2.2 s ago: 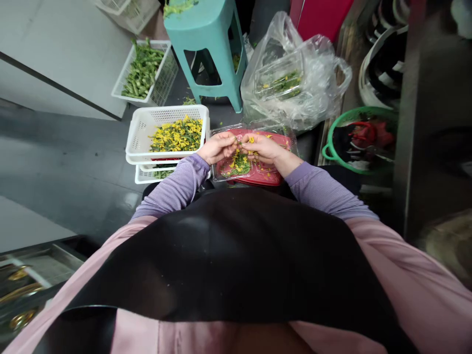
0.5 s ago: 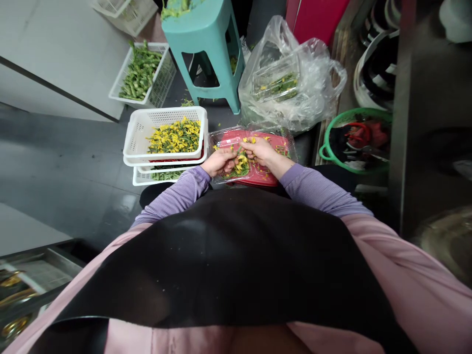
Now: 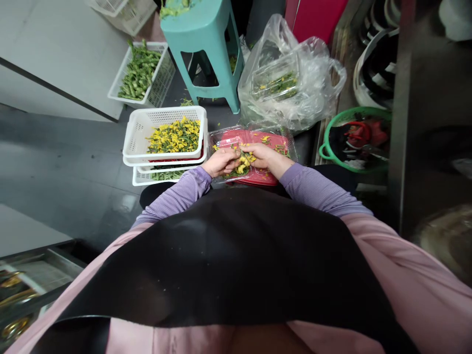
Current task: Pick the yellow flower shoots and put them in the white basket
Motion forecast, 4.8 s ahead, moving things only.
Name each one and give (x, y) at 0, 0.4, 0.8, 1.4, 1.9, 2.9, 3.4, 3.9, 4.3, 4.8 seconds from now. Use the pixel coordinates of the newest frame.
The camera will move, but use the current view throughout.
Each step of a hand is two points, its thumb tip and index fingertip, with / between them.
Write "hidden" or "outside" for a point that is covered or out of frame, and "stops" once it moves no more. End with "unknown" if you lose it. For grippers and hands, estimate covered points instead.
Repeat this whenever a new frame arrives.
handful of yellow flower shoots: (246, 149) (245, 150) (246, 151) (245, 148) (245, 146) (244, 158) (246, 155) (256, 148) (252, 153) (244, 151)
left hand: (243, 155)/(236, 161) (238, 152)/(237, 160) (241, 157)/(237, 160) (242, 161)/(243, 163) (237, 157)/(235, 163) (234, 152)/(234, 160) (235, 165)/(241, 169) (227, 152)/(227, 153) (232, 151)/(231, 151) (235, 152)/(233, 153)

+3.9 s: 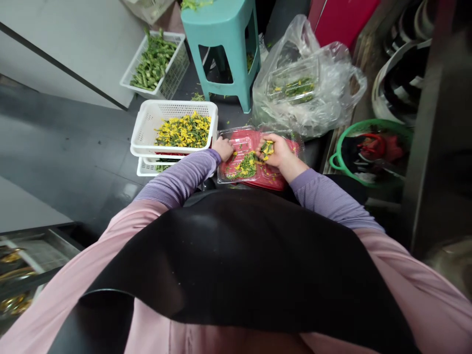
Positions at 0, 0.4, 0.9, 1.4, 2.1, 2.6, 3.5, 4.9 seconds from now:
handful of yellow flower shoots: (267, 149) (262, 154) (255, 152) (257, 151) (255, 153) (254, 152) (264, 153) (231, 135)
right hand: (260, 136)/(265, 140) (253, 144)/(257, 145) (244, 158)/(248, 154) (241, 157)/(252, 156) (247, 159)/(246, 156) (246, 156)/(248, 156) (254, 146)/(262, 144) (226, 127)/(225, 126)

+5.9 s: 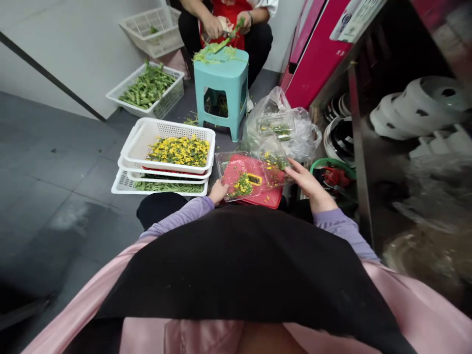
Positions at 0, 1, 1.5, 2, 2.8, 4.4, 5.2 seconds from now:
clear plastic clamshell container: (253, 175) (253, 176) (252, 177) (253, 177) (251, 180) (266, 145) (255, 123)
left hand: (234, 184)/(231, 181) (227, 177)/(228, 175) (227, 183)/(227, 182) (229, 185)/(229, 186) (227, 189)/(224, 186) (241, 154)/(239, 151) (239, 135)/(238, 133)
right hand: (277, 170)/(279, 160) (272, 199)/(273, 194) (273, 203)/(271, 201) (273, 201)/(273, 198) (270, 205)/(274, 202) (300, 157)/(290, 161) (307, 155)/(305, 154)

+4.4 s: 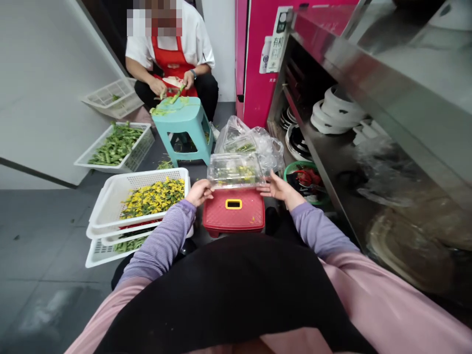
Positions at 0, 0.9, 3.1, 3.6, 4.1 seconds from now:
clear plastic clamshell container: (236, 170) (221, 153) (252, 167) (250, 167) (247, 169)
left hand: (211, 188)/(208, 186) (206, 171)/(205, 169) (233, 168)/(234, 166) (228, 170)/(231, 174) (228, 167)/(231, 163)
right hand: (268, 173)/(261, 179) (278, 167)/(277, 166) (259, 168)/(269, 153) unknown

